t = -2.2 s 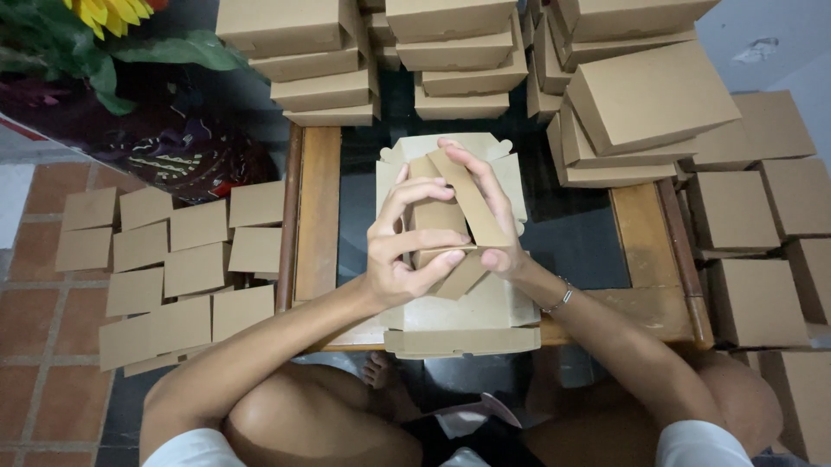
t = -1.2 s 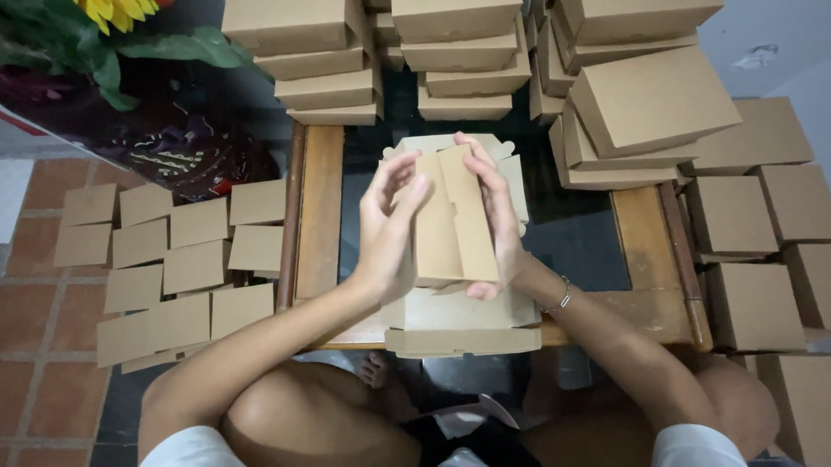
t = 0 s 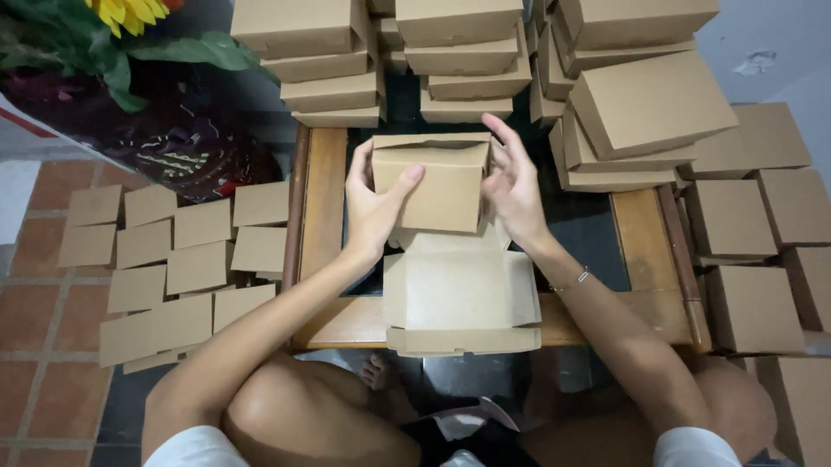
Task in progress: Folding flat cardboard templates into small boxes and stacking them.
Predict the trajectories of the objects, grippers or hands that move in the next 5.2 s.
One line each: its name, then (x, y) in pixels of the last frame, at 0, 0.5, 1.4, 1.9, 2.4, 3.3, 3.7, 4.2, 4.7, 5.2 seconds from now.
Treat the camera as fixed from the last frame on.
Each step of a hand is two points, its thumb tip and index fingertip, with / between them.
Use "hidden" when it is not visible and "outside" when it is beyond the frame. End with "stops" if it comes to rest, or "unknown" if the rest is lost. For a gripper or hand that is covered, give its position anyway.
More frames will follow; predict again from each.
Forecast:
folded brown cardboard box: (431, 183) (435, 179) (445, 165) (458, 165) (458, 165) (471, 168) (471, 167) (473, 165) (479, 164) (467, 161)
left hand: (423, 165)/(389, 135) (428, 174)/(383, 137) (443, 200)/(373, 140) (450, 201)/(422, 165) (442, 201)/(421, 177) (461, 211)/(439, 178) (455, 212)/(436, 184) (456, 195)/(424, 149) (452, 205)/(433, 166) (461, 192)/(432, 148)
right hand: (485, 184)/(486, 109) (463, 176)/(481, 121) (466, 179)/(494, 128) (448, 188)/(481, 120) (415, 210)/(410, 155) (447, 191)/(478, 124) (417, 202)/(419, 146) (476, 181)/(509, 96) (421, 202)/(423, 142) (477, 166)/(498, 100)

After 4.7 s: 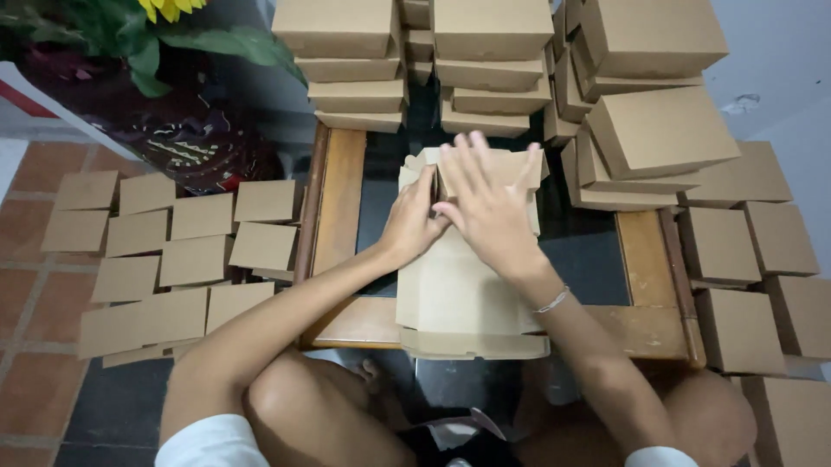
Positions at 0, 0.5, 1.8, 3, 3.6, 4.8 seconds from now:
folded brown cardboard box: (490, 174) (481, 169) (469, 162) (464, 160) (471, 162) (704, 117)
left hand: (459, 211)/(444, 172) (472, 199)/(447, 154) (459, 186)/(417, 131) (445, 199)/(400, 149) (452, 208)/(405, 154) (670, 159)/(627, 96)
right hand: (432, 206)/(441, 147) (492, 175)/(518, 114) (477, 190)/(515, 132) (488, 193)/(532, 139) (495, 202)/(539, 143) (780, 145)/(772, 105)

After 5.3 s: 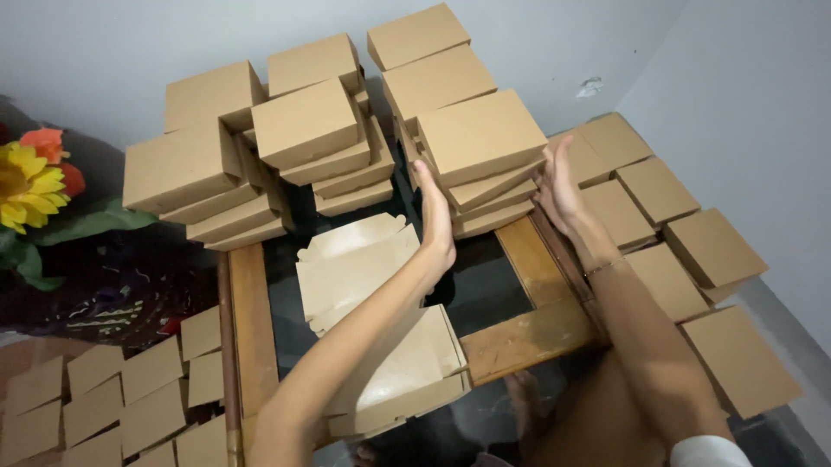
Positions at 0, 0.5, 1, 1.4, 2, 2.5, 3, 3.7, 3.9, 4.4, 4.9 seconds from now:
flat cardboard box template: (378, 319) (378, 319) (389, 315) (394, 313) (392, 311) (392, 312) (391, 315) stops
left hand: (415, 154)/(419, 165) (408, 160)/(418, 184) (361, 244)/(358, 224) (356, 243)/(354, 224) (354, 245)/(354, 228) (356, 248)/(348, 228) (350, 251)/(346, 233) (328, 265)/(324, 265) (325, 267)/(329, 268) (336, 272)/(335, 268) (361, 297)/(358, 277)
right hand: (571, 128)/(531, 130) (547, 151)/(551, 145) (410, 275)/(401, 261) (368, 253)/(366, 217) (370, 246)/(367, 222) (372, 245)/(369, 220) (377, 243)/(369, 222) (388, 239)/(387, 236) (392, 241)/(385, 245) (399, 248)/(392, 252) (394, 273)/(390, 253)

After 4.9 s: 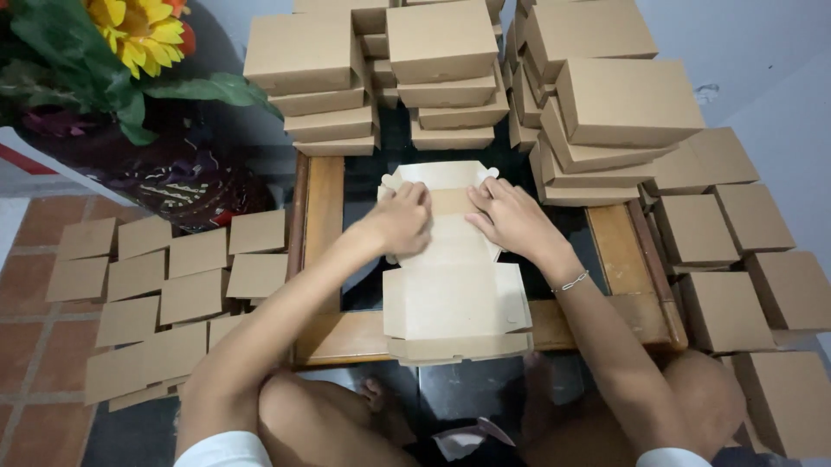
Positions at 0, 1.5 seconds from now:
left hand: (425, 232)/(424, 213) (480, 272)/(496, 218)
right hand: (470, 217)/(470, 197) (408, 200)/(408, 199)

